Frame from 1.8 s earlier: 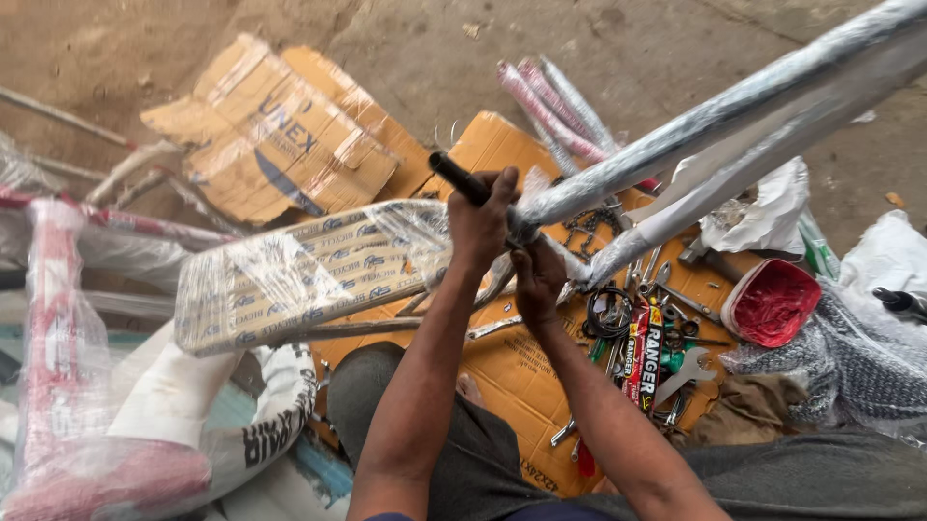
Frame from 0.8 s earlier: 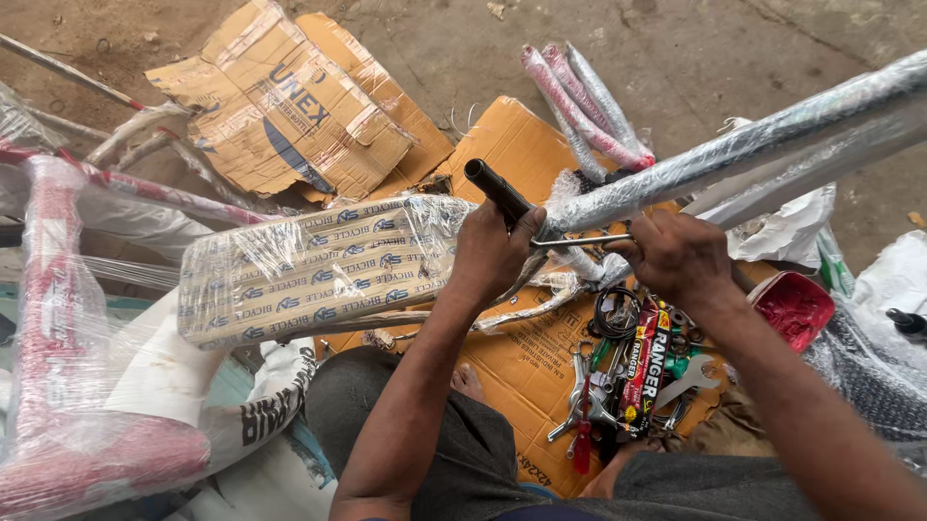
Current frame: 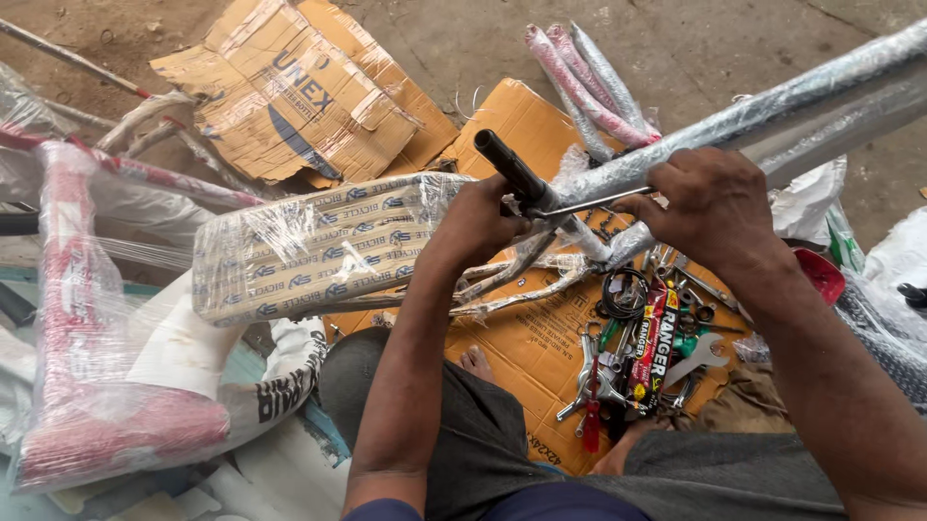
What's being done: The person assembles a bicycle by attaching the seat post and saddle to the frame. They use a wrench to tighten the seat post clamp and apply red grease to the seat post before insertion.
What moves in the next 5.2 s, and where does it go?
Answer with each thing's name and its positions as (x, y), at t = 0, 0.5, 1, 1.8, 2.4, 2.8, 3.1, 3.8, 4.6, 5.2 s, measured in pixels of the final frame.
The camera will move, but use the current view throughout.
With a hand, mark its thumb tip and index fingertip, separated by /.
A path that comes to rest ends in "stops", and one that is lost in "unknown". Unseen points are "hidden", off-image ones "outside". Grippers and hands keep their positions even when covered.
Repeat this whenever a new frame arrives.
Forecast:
steel ring wrench: (608, 200) (553, 249) (599, 199) (553, 245) (603, 199) (552, 244) (603, 209) (545, 254) (622, 207) (595, 233)
left hand: (528, 227)/(529, 191) (529, 228)/(530, 193) (527, 223)/(530, 188) (533, 214)/(531, 186) (533, 216)/(529, 187) (536, 211)/(531, 179) (527, 208)/(524, 179) (539, 221)/(535, 194) (545, 226)/(542, 201) (535, 225)/(538, 195)
right hand: (621, 207)/(660, 194) (552, 258)/(552, 272) (605, 207)/(656, 193) (560, 251)/(552, 262) (611, 196)/(644, 189) (544, 250)/(546, 261) (618, 220)/(648, 216) (545, 252)/(542, 256) (626, 210)/(662, 206) (611, 245)/(636, 258)

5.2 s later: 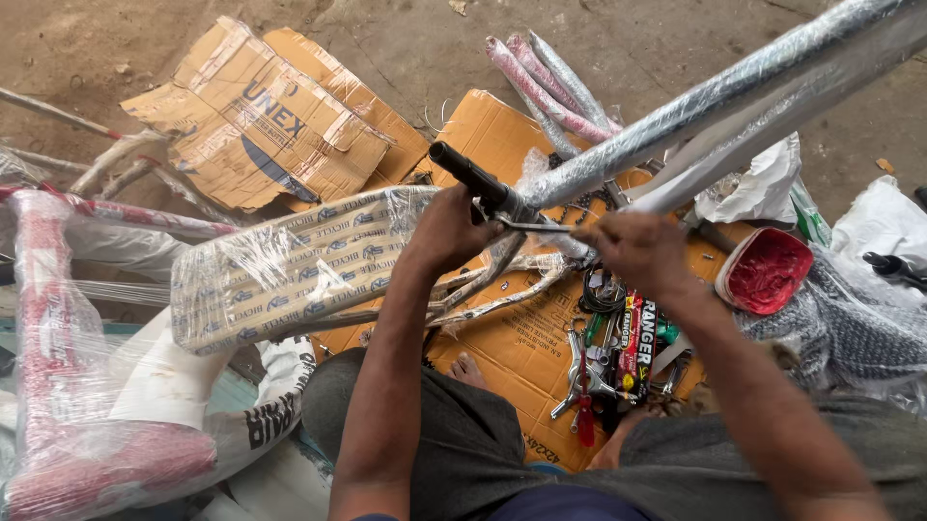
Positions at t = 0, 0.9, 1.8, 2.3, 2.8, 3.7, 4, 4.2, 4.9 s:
steel ring wrench: (561, 229) (518, 248) (555, 223) (555, 231) (570, 206) (569, 214) (570, 201) (574, 206) (566, 188)
left hand: (499, 228)/(499, 199) (513, 216)/(505, 189) (509, 220)/(501, 197) (501, 227)/(497, 198) (510, 224)/(506, 197) (507, 245)/(491, 213) (498, 230)/(497, 208) (492, 226)/(495, 207) (494, 213)/(496, 187)
right hand: (577, 238)/(604, 248) (517, 258)/(514, 265) (566, 221)/(579, 227) (569, 247)/(597, 248) (598, 194)/(609, 190) (594, 223)/(639, 224) (587, 206)/(633, 196) (596, 207)/(636, 199) (583, 193)/(633, 193)

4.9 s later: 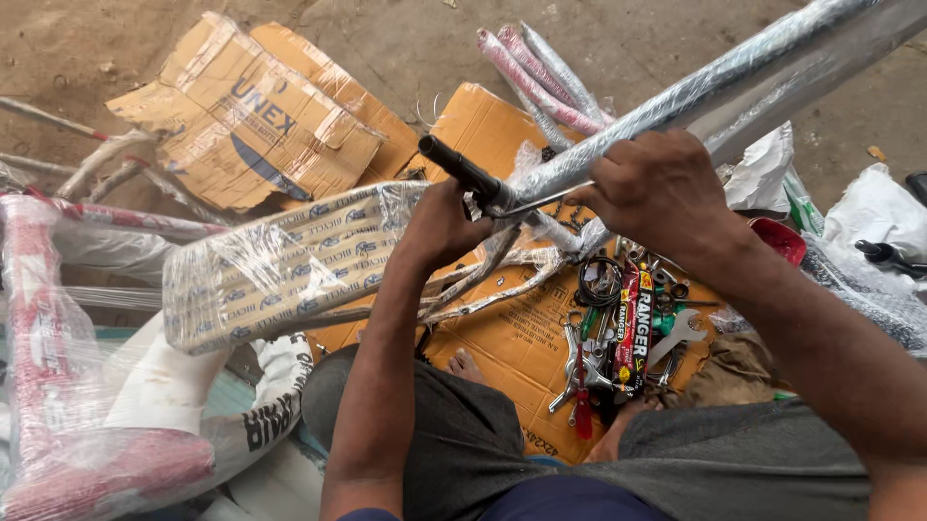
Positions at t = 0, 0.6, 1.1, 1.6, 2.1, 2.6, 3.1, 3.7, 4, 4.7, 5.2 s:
plastic-wrapped silver bicycle frame with seat post and rear rack: (540, 182) (547, 179) (540, 184) (544, 188) (552, 197) (553, 196) (558, 191) (557, 176) (564, 177) (563, 168) (567, 182)
steel ring wrench: (562, 195) (518, 240) (563, 197) (565, 215) (558, 238) (572, 212) (543, 248) (575, 193) (579, 205) (560, 214) (583, 205)
left hand: (489, 220)/(490, 193) (494, 215)/(493, 191) (494, 219)/(493, 192) (498, 226)/(494, 208) (494, 236)/(496, 209) (512, 237)/(505, 212) (498, 233)/(497, 205) (502, 215)/(502, 175) (507, 220)/(503, 175) (497, 211)/(494, 166) (512, 226)/(507, 180)
right hand: (579, 201)/(629, 201) (529, 236)/(535, 240) (582, 202)/(643, 200) (579, 216)/(602, 209) (581, 247)/(618, 256) (587, 211)/(629, 209) (559, 251)/(565, 256) (580, 200)/(632, 187) (591, 198)/(646, 206) (580, 224)/(620, 232) (587, 210)/(639, 207)

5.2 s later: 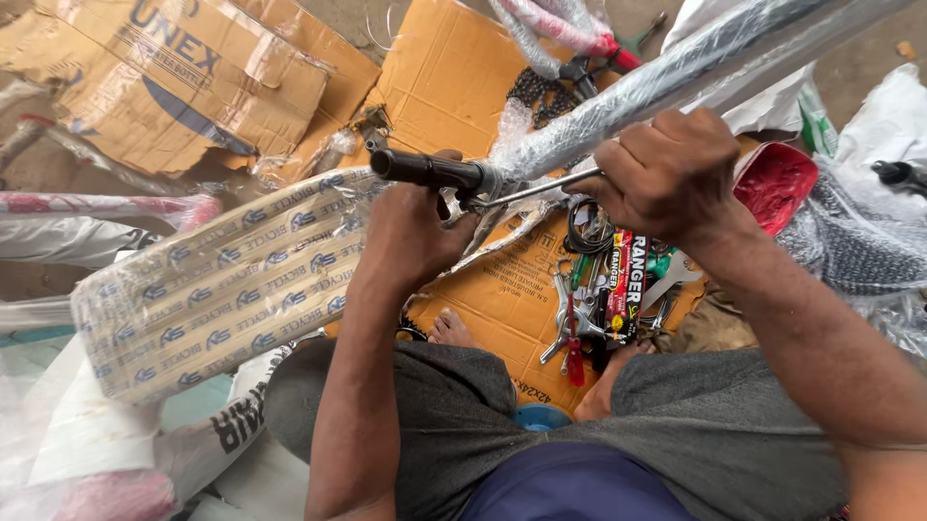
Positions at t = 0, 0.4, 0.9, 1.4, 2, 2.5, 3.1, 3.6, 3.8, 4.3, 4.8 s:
plastic-wrapped silver bicycle frame with seat post and rear rack: (536, 155) (537, 148) (508, 140) (499, 135) (549, 147) (554, 153) (533, 132) (552, 151) (535, 187) (518, 248) (518, 210)
steel ring wrench: (558, 182) (513, 206) (526, 270) stops
bubble-wrapped black saddle: (866, 239) (866, 239) (866, 239) (866, 239) (903, 263) (600, 291) (517, 278) (522, 296) (566, 284) (557, 97) (345, 96)
left hand: (474, 216)/(461, 158) (474, 203)/(462, 155) (440, 172)/(420, 140) (385, 143)/(358, 111) (406, 126)/(392, 104) (448, 125)/(433, 108) (467, 129)/(460, 118) (470, 141)/(458, 102) (381, 173)/(404, 104) (373, 216)/(380, 192) (385, 190)/(413, 174)
right hand: (562, 192)/(626, 178) (519, 204)/(529, 206) (696, 215)/(687, 216) (897, 273)/outside outside (636, 256)/(628, 256) (548, 273)/(537, 238) (553, 322)/(549, 281) (627, 307)/(607, 272) (661, 163)/(718, 110) (466, 100)/(393, 81)

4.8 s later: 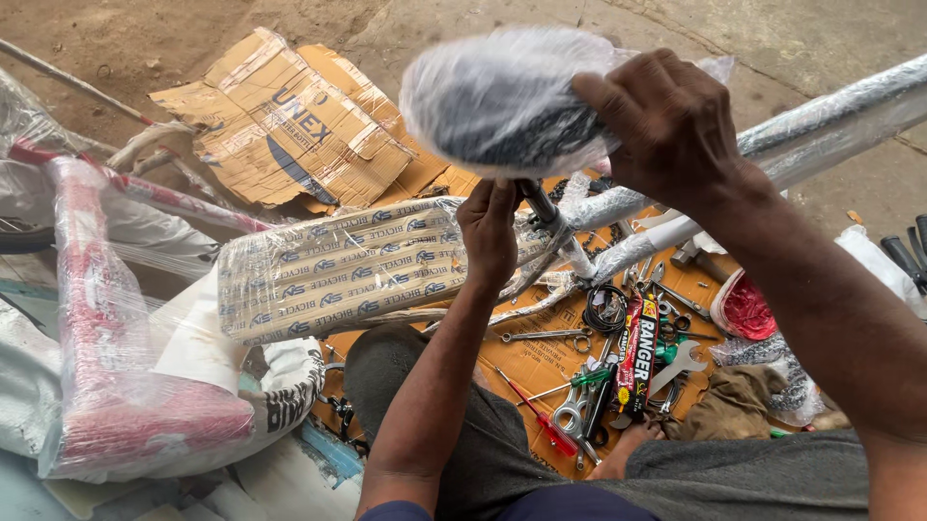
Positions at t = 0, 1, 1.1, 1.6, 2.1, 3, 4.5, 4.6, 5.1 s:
plastic-wrapped silver bicycle frame with seat post and rear rack: (591, 211) (608, 192) (601, 195) (598, 200) (590, 212) (589, 222) (609, 201) stops
bubble-wrapped black saddle: (529, 101) (513, 151) (519, 150) (519, 161) (502, 178) (498, 182) (489, 171) (477, 178) (471, 207)
left hand: (502, 185)/(520, 180) (499, 176)/(517, 181) (495, 177)/(512, 182) (496, 186)/(514, 191) (488, 179)/(506, 182) (484, 181)/(501, 185) (491, 184)/(506, 189) (487, 183)/(502, 187) (465, 197)/(479, 199)
right hand: (596, 114)/(579, 85) (368, 158)/(389, 53) (402, 183)/(449, 126) (371, 116)/(432, 82) unknown

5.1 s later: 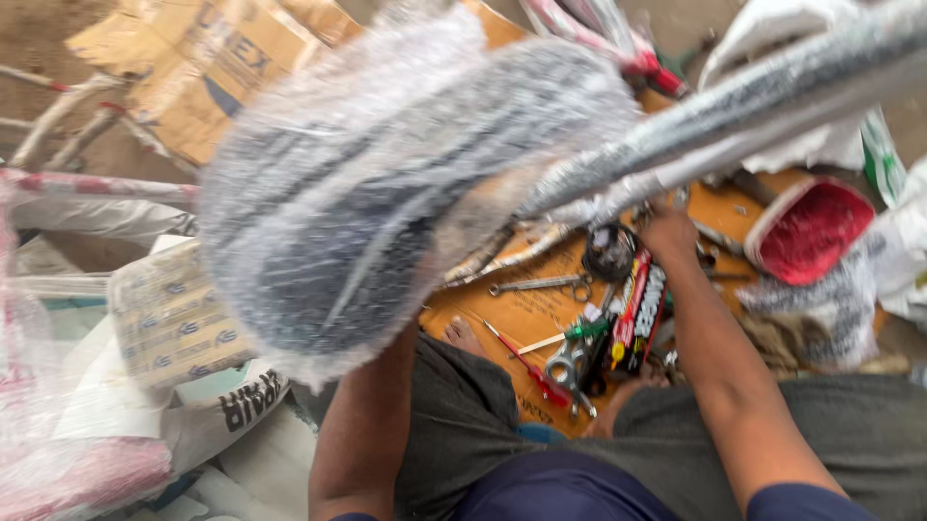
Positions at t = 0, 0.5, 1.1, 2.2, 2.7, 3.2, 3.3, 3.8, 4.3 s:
plastic-wrapped silver bicycle frame with seat post and rear rack: (553, 185) (537, 189) (527, 213) (532, 214) (538, 205) (500, 233) (507, 234) (514, 231) (525, 168)
bubble-wrapped black saddle: (377, 203) (397, 169) (394, 165) (375, 173) (368, 170) (374, 190) (387, 198) (346, 189) (384, 100)
long steel offset ring wrench: hidden (668, 208) (704, 276) (561, 243) (568, 235) (454, 278) (461, 282) (539, 270) (568, 175)
left hand: (372, 185)/(400, 179) (383, 216)/(410, 210) (390, 189)/(421, 182) (368, 183)/(402, 171) (364, 186)/(399, 171) (368, 199)/(402, 185) (366, 204)/(400, 190) (391, 440)/(396, 382) (417, 121)/(393, 18)
right hand: (638, 219)/(644, 203) (639, 226)/(646, 219) (765, 252)/(769, 246) (451, 264)/(460, 254) (435, 265)/(461, 264) (442, 253)/(442, 256) (447, 266)/(442, 274) (454, 271)/(464, 256) (444, 190)/(472, 181)

